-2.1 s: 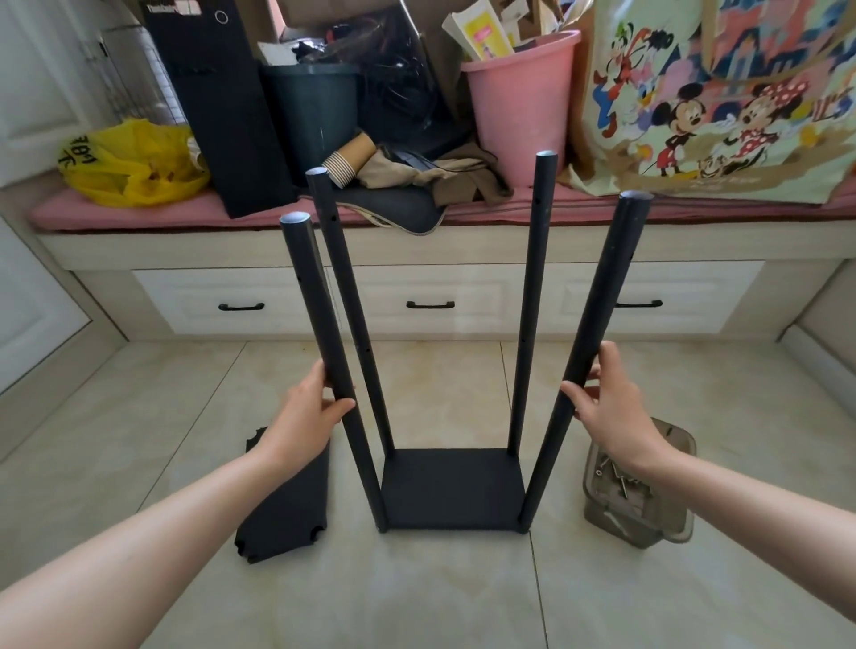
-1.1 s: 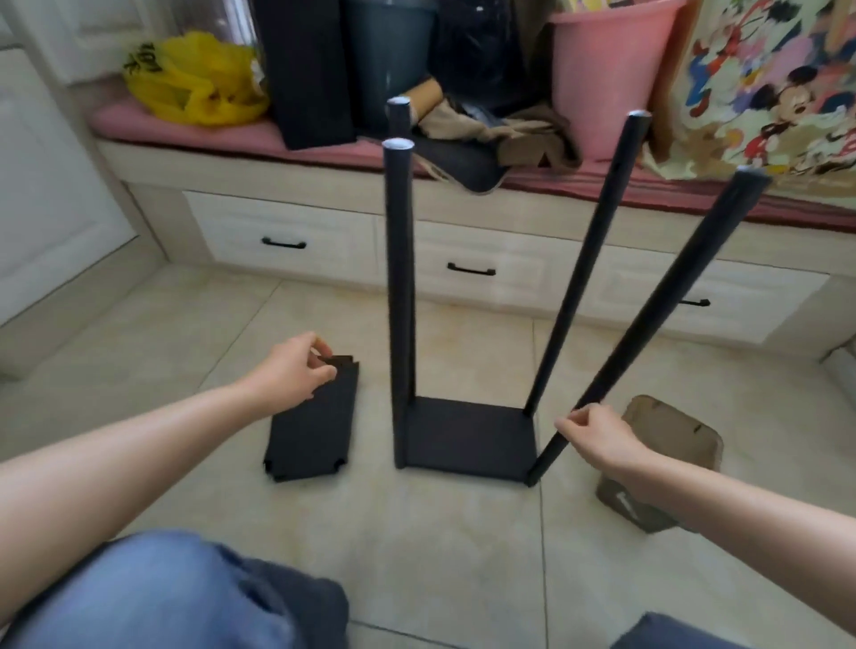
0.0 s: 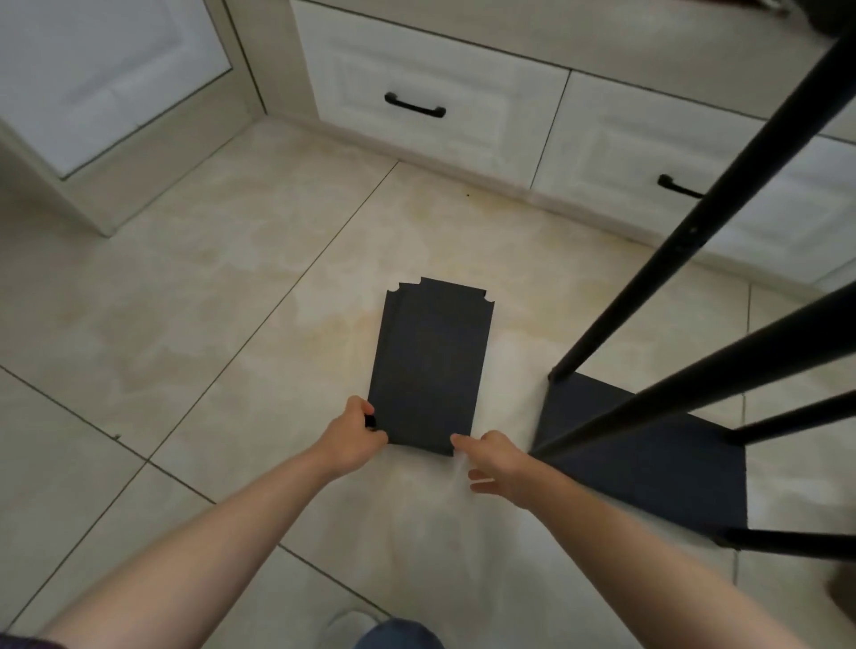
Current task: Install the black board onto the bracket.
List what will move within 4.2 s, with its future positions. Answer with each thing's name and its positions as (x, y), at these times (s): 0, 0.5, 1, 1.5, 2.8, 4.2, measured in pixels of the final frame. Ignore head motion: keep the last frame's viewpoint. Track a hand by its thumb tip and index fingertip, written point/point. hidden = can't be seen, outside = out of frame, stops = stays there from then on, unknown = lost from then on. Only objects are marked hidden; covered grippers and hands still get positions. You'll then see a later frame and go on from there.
black notched shelf board: (435, 365) (439, 368) (447, 390) (649, 482) hidden outside
left hand: (381, 434)/(369, 413) (391, 416)/(388, 417) (374, 377)/(380, 384) (373, 343)/(353, 405) unknown
right hand: (454, 433)/(471, 443) (459, 423)/(470, 425) (515, 404)/(500, 410) outside unknown

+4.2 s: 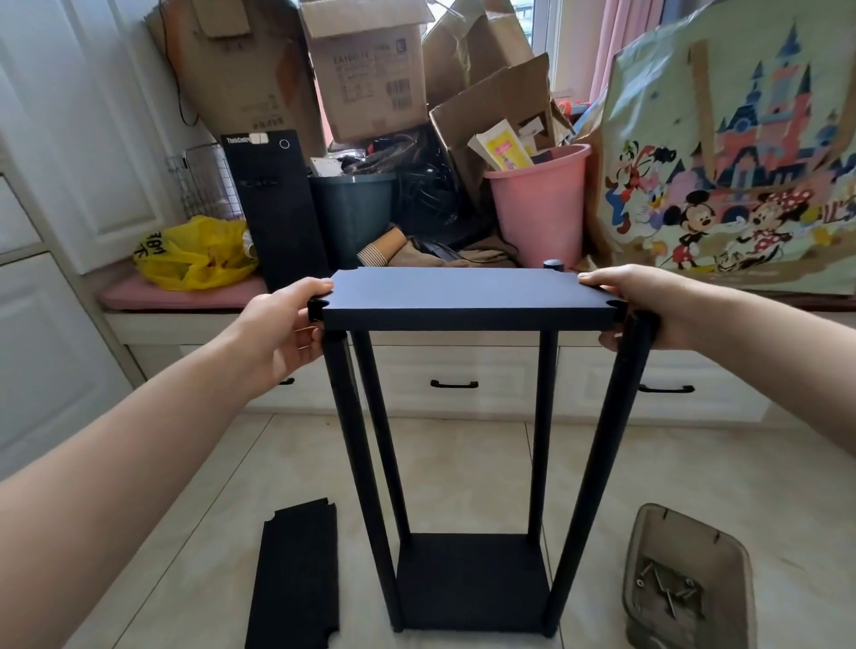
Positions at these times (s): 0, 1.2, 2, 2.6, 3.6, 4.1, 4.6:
black notched shelf board: (465, 296) (472, 297) (468, 309) (472, 309) (474, 354) (474, 379) (472, 383)
left hand: (331, 281)/(332, 288) (349, 291)/(351, 305) (356, 310)/(365, 323) (360, 309)/(370, 323) (365, 358)/(366, 374) (370, 384)/(374, 393) (370, 385)/(375, 395)
right hand: (574, 282)/(580, 299) (573, 269)/(576, 289) (581, 300)/(581, 313) (579, 288)/(581, 303) (580, 346)/(590, 358) (572, 367)/(581, 381) (575, 373)/(584, 387)

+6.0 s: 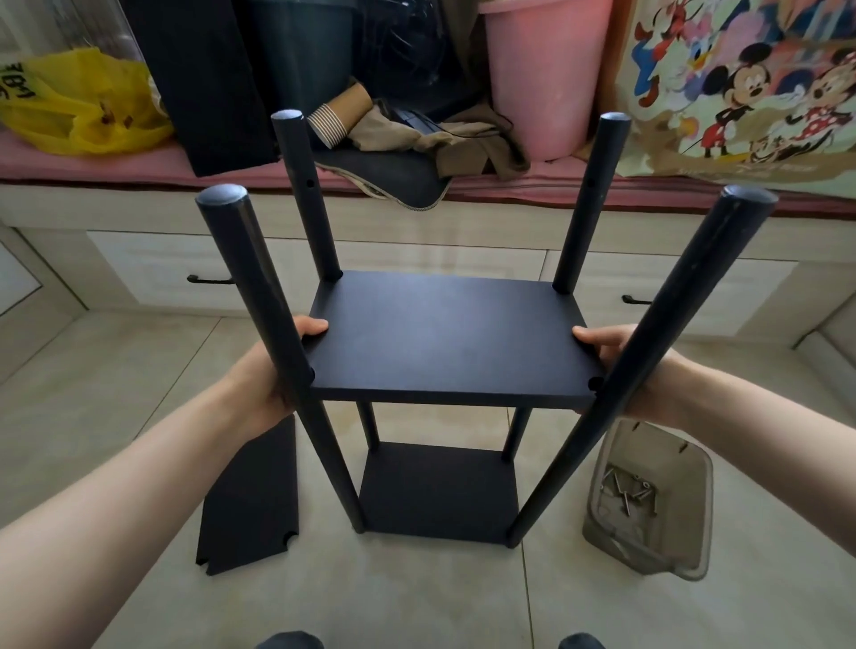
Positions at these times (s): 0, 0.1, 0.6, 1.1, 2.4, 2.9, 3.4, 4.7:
black four-post rack frame: (439, 491) (439, 491) (439, 491) (439, 491) (426, 454) (408, 481) (416, 474) (460, 490)
black notched shelf board: (449, 336) (451, 346) (448, 356) (448, 355) (412, 344) (414, 346) (426, 341) (442, 354)
left hand: (333, 325)/(340, 334) (333, 333)/(343, 345) (332, 347)/(342, 354) (331, 350)/(343, 357) (337, 384)/(354, 381) (368, 397)/(361, 416) (367, 379)/(361, 357) (462, 394)/(467, 401)
right hand: (565, 333)/(554, 354) (563, 340)/(557, 361) (557, 349)/(550, 370) (554, 347)/(553, 370) (515, 408)/(502, 421) (434, 436)/(445, 373) (451, 406)/(451, 398) (563, 356)/(556, 335)

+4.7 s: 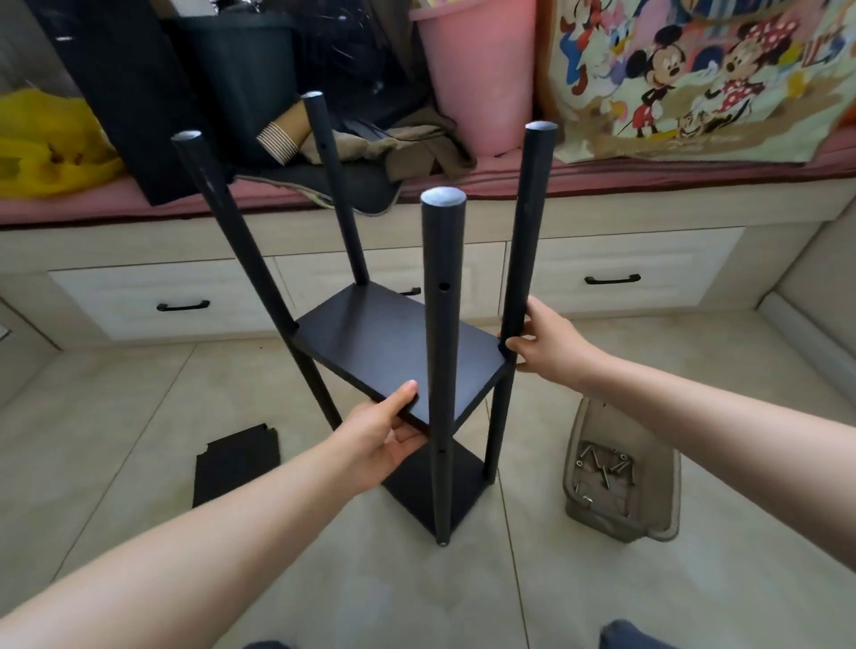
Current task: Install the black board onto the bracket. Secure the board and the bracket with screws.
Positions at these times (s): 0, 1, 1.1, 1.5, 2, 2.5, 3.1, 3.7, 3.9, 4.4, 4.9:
black four-post rack frame: (428, 479) (395, 497) (391, 497) (380, 497) (393, 478) (393, 478) (401, 485) (406, 476) (408, 469) (402, 457) (402, 457)
black notched shelf board: (397, 351) (375, 368) (374, 367) (369, 372) (379, 367) (379, 374) (374, 374) (375, 369) (375, 364) (379, 345) (398, 348)
left hand: (419, 387)/(428, 394) (422, 400)/(422, 382) (422, 402)/(423, 383) (423, 403)/(420, 392) (347, 354)/(339, 362) (347, 362)/(346, 365) (445, 424)/(465, 421) (442, 424)/(456, 419) (444, 415)/(454, 408) (457, 383)/(451, 373) (457, 383)/(455, 382)
right hand: (513, 339)/(504, 320) (448, 401)/(461, 383) (447, 398)/(464, 383) (470, 428)/(444, 398) (447, 384)/(460, 388) (453, 390)/(461, 401) (455, 433)/(457, 399) (455, 425)/(462, 401) (458, 411)/(460, 385) (536, 372)/(535, 366) (611, 463)/(611, 474)

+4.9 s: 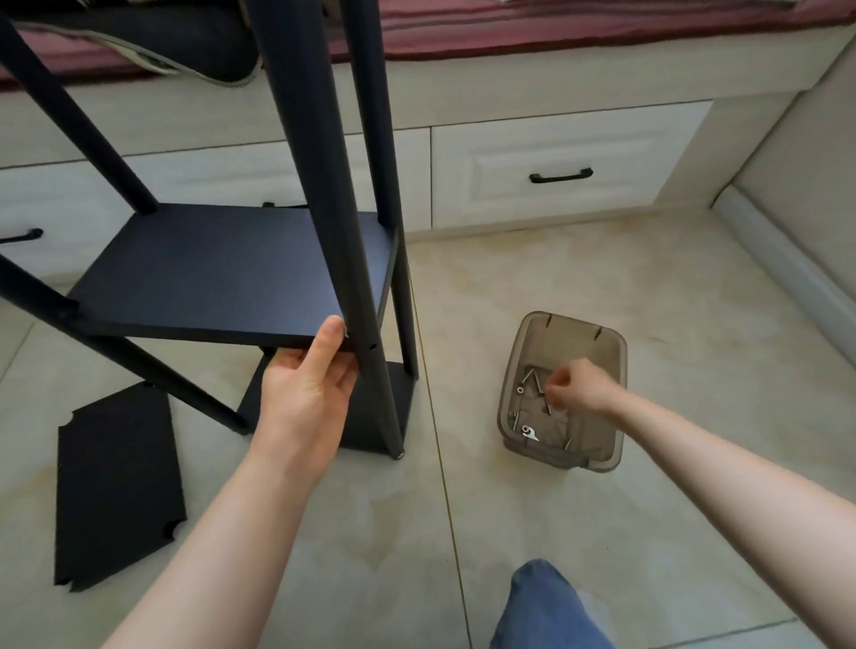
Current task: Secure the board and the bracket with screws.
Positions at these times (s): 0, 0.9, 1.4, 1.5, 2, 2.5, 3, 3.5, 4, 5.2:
black notched shelf board: (234, 274) (259, 278) (230, 278) (225, 279) (212, 278) (216, 281) (208, 281) stops
silver screw: hidden hidden (518, 393) (494, 409) (399, 368) (388, 364) (376, 357) (369, 360) (365, 359) (375, 353)
left hand: (333, 320)/(340, 318) (338, 329)/(352, 331) (341, 323)/(363, 316) (337, 320)/(363, 313) (338, 332)/(364, 331) (345, 341)/(363, 329) (342, 343)/(356, 331) (335, 335)/(361, 328) (342, 338)/(360, 329) (343, 338)/(364, 330)
right hand: (553, 392)/(552, 404) (552, 404)/(549, 406) (522, 384)/(541, 390) (498, 398)/(512, 401) (392, 394)/(419, 386) (375, 385)/(409, 380) (360, 366)/(390, 362) (360, 362)/(388, 365) (359, 362)/(383, 362) (375, 360)/(379, 348)

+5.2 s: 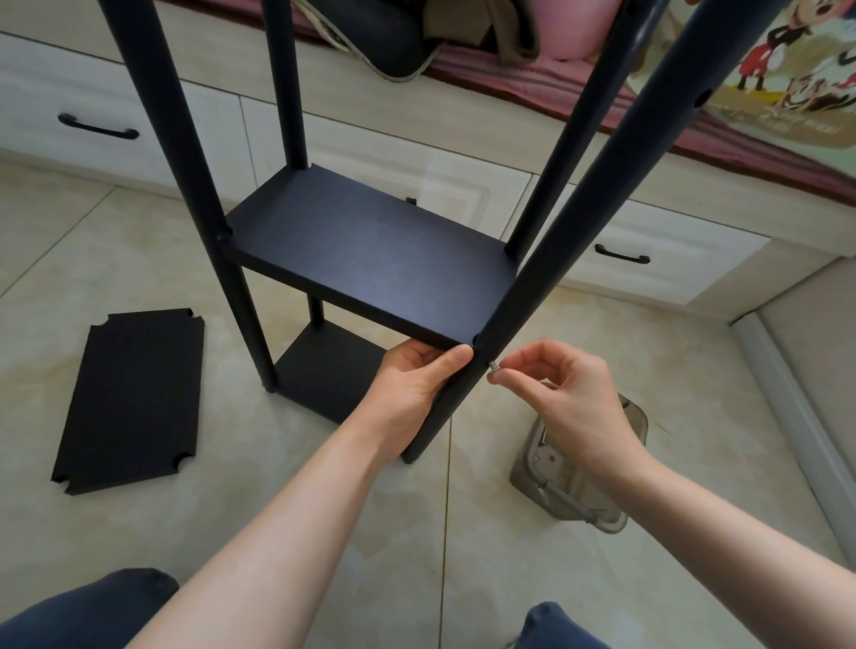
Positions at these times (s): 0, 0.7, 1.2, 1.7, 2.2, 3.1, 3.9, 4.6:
black notched shelf board: (372, 254) (370, 257) (374, 253) (381, 247) (379, 245) (404, 251) (435, 261) (450, 262)
left hand: (475, 343)/(486, 341) (476, 345)/(488, 342) (459, 345)/(448, 352) (495, 364)/(479, 326) (490, 357)/(485, 315) (504, 359)/(499, 307) (493, 358)/(496, 303) (508, 365)/(516, 313)
right hand: (491, 371)/(499, 362) (489, 368)/(488, 322) (487, 371)/(475, 309) (491, 360)/(474, 317) (480, 292)/(470, 292) (564, 420)/(553, 418) (522, 455)/(531, 448) (542, 451)/(543, 443)

